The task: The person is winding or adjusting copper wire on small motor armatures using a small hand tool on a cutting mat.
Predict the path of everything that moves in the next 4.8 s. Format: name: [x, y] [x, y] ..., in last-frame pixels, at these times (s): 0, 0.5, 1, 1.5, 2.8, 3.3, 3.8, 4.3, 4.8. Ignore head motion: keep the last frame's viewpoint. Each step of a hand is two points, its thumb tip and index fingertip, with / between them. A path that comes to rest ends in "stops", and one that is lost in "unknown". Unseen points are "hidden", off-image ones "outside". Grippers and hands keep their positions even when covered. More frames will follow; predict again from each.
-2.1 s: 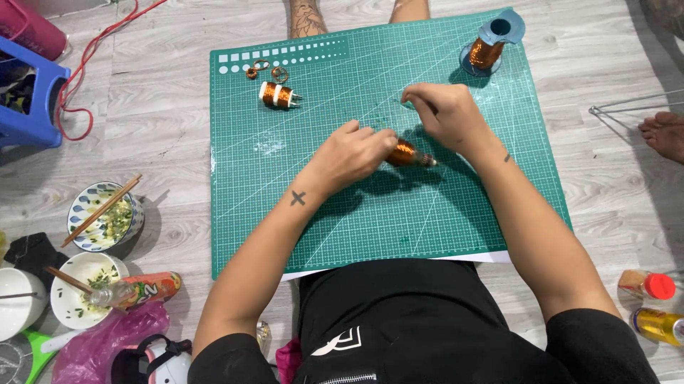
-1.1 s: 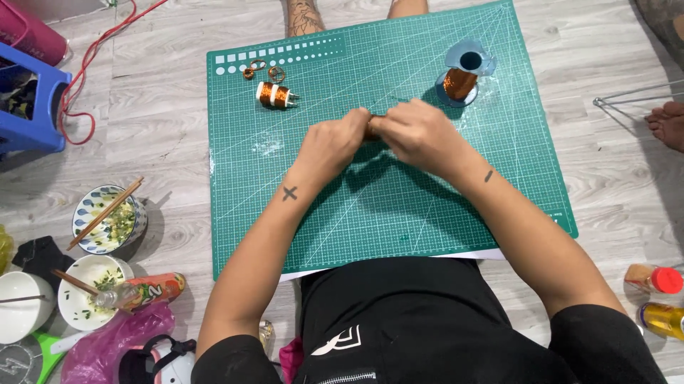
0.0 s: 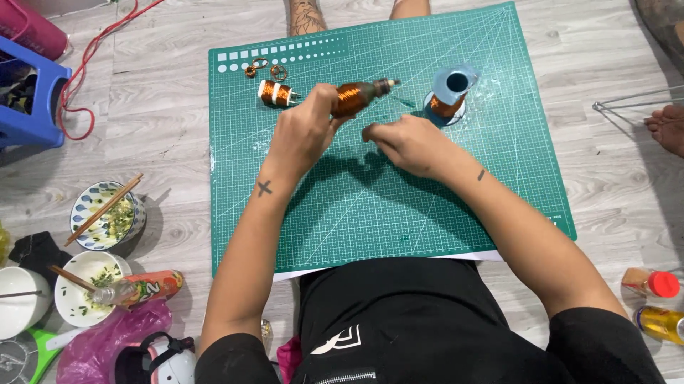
copper-wound armature with metal shaft: [348, 99] [361, 117] [396, 148] [370, 117] [369, 134] [371, 120] [378, 112] [374, 110] [368, 111]
left hand: [346, 108]/[335, 102] [340, 128]/[346, 106] [387, 145]/[381, 136] [371, 124]/[368, 90] [355, 152]/[361, 118] [371, 145]/[358, 94] [372, 125]/[369, 101] [365, 114]/[372, 104] [354, 101]/[376, 90]
right hand: [375, 136]/[375, 141] [375, 132]/[371, 133] [399, 103]/[389, 102] [395, 116]/[388, 120] [377, 123]/[380, 118] [388, 116]/[381, 106] [392, 107]/[388, 101] [392, 107]/[387, 101] [389, 113]/[386, 107]

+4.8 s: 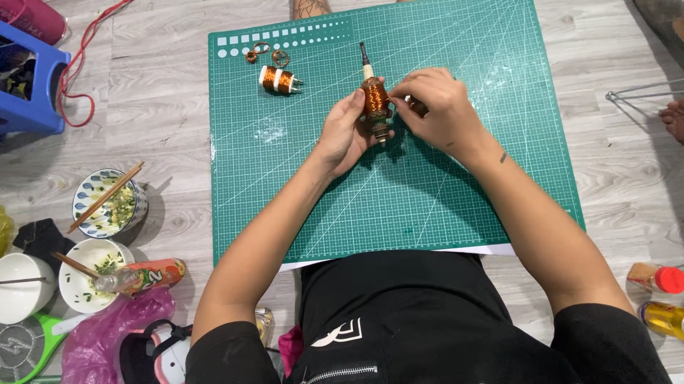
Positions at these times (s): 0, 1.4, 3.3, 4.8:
copper-wound armature with metal shaft: [375, 100] [317, 81] outside [359, 114]
blue spool of copper wire: [419, 106] [430, 59] [445, 37] [445, 37]
left hand: [360, 90]/[383, 79] [341, 86]/[336, 62] [67, 61]/[30, 16] [377, 125]/[377, 110]
right hand: [397, 102]/[393, 96] [402, 85]/[464, 3] [464, 79]/outside [452, 84]/[476, 9]

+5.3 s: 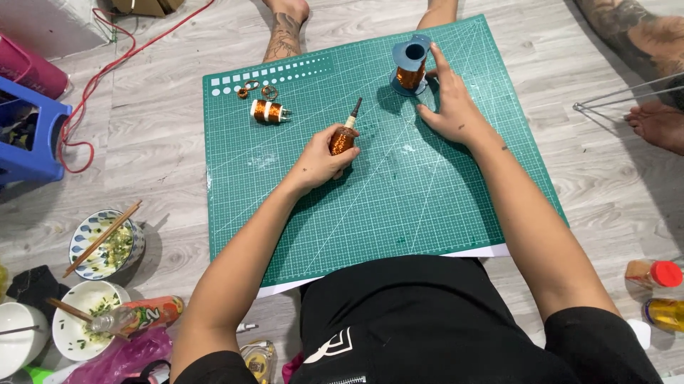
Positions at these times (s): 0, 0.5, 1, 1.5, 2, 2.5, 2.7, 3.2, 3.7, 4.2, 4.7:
right hand: [423, 107]/[434, 43] [422, 108]/[432, 44] [422, 108]/[432, 46] [422, 108]/[433, 45] [422, 109]/[433, 45] [422, 108]/[433, 45] [422, 108]/[432, 46] [426, 110]/[431, 45] [481, 59]/[516, 21] [395, 124]/[389, 100] [363, 146]/[356, 127]

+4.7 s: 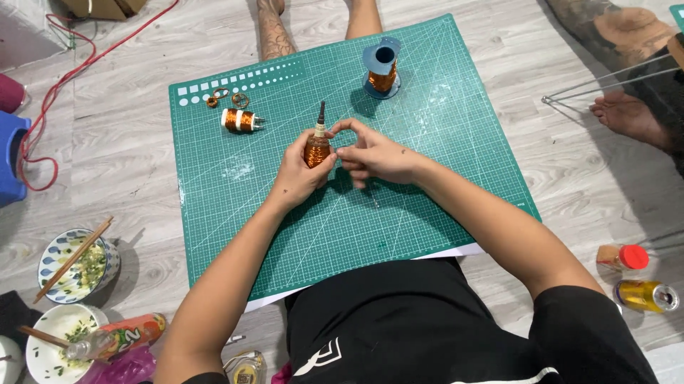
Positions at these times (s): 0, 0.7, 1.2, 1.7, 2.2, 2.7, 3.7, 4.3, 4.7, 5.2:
copper-wound armature with metal shaft: [316, 151] [331, 170] [352, 192] [326, 151] [320, 155] [345, 189] [329, 166] [320, 169] [342, 197] [312, 147]
left hand: [335, 156]/[332, 136] [339, 181]/[336, 142] [349, 204]/[343, 170] [337, 161]/[327, 136] [326, 160]/[321, 141] [345, 196]/[334, 175] [333, 175]/[318, 153] [327, 176]/[308, 148] [342, 205]/[334, 173] [318, 150]/[302, 133]
right hand: [340, 149]/[333, 130] [354, 154]/[351, 150] [355, 149]/[356, 146] [348, 161]/[345, 161] [346, 160]/[343, 160] [348, 154]/[349, 154] [344, 168]/[343, 168] [344, 156]/[334, 152] [344, 154]/[344, 152] [341, 168]/[347, 166]

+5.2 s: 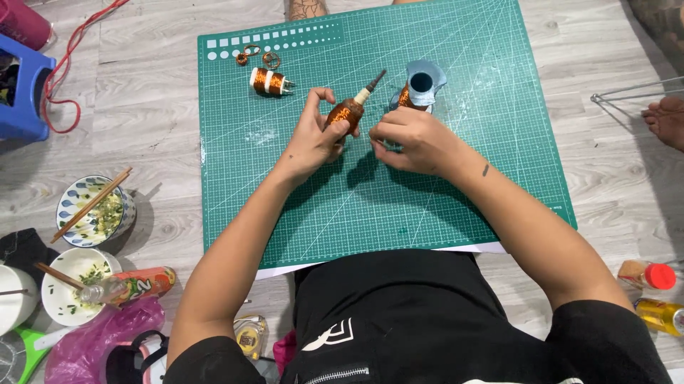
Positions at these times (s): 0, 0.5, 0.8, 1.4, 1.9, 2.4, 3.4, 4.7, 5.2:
copper-wound armature with metal shaft: [344, 116] [360, 166] [367, 177] [352, 140] [343, 122] [335, 119] [321, 112] [252, 90] [324, 119]
blue spool of copper wire: [418, 92] [418, 92] [418, 92] [418, 92] [418, 92] [418, 92] [384, 112] [445, 58] [449, 59]
left hand: [351, 119]/[335, 100] [357, 171]/[356, 135] [363, 188]/[361, 153] [359, 154]/[352, 131] [352, 132]/[345, 111] [354, 115]/[354, 125] [339, 107]/[338, 121] [259, 78]/[268, 81] [349, 119]/[343, 113]
right hand: [372, 142]/[379, 141] [376, 131]/[372, 128] [372, 138]/[378, 135] [371, 140]/[380, 140] [372, 132]/[376, 134] [365, 140]/[360, 125] [365, 131]/[382, 57] [430, 75]/outside [370, 137]/[372, 104]

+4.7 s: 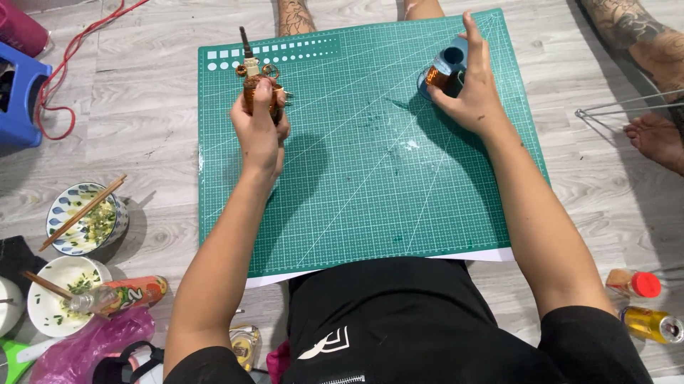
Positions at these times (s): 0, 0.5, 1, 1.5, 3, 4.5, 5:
copper-wound armature with metal shaft: [259, 96] [328, 127] [350, 157] [367, 160] [364, 158] [337, 134] [331, 125]
left hand: [267, 84]/[275, 88] [352, 127]/[346, 121] [372, 167]/[352, 133] [379, 169]/[362, 138] [369, 167]/[360, 137] [341, 117]/[349, 123] [347, 116]/[344, 126]
right hand: [429, 88]/[467, 17] [372, 145]/[375, 113] [370, 147]/[377, 151] [379, 143]/[382, 144] [378, 146]/[379, 144] [373, 144]/[371, 140] [376, 131]/[371, 115]

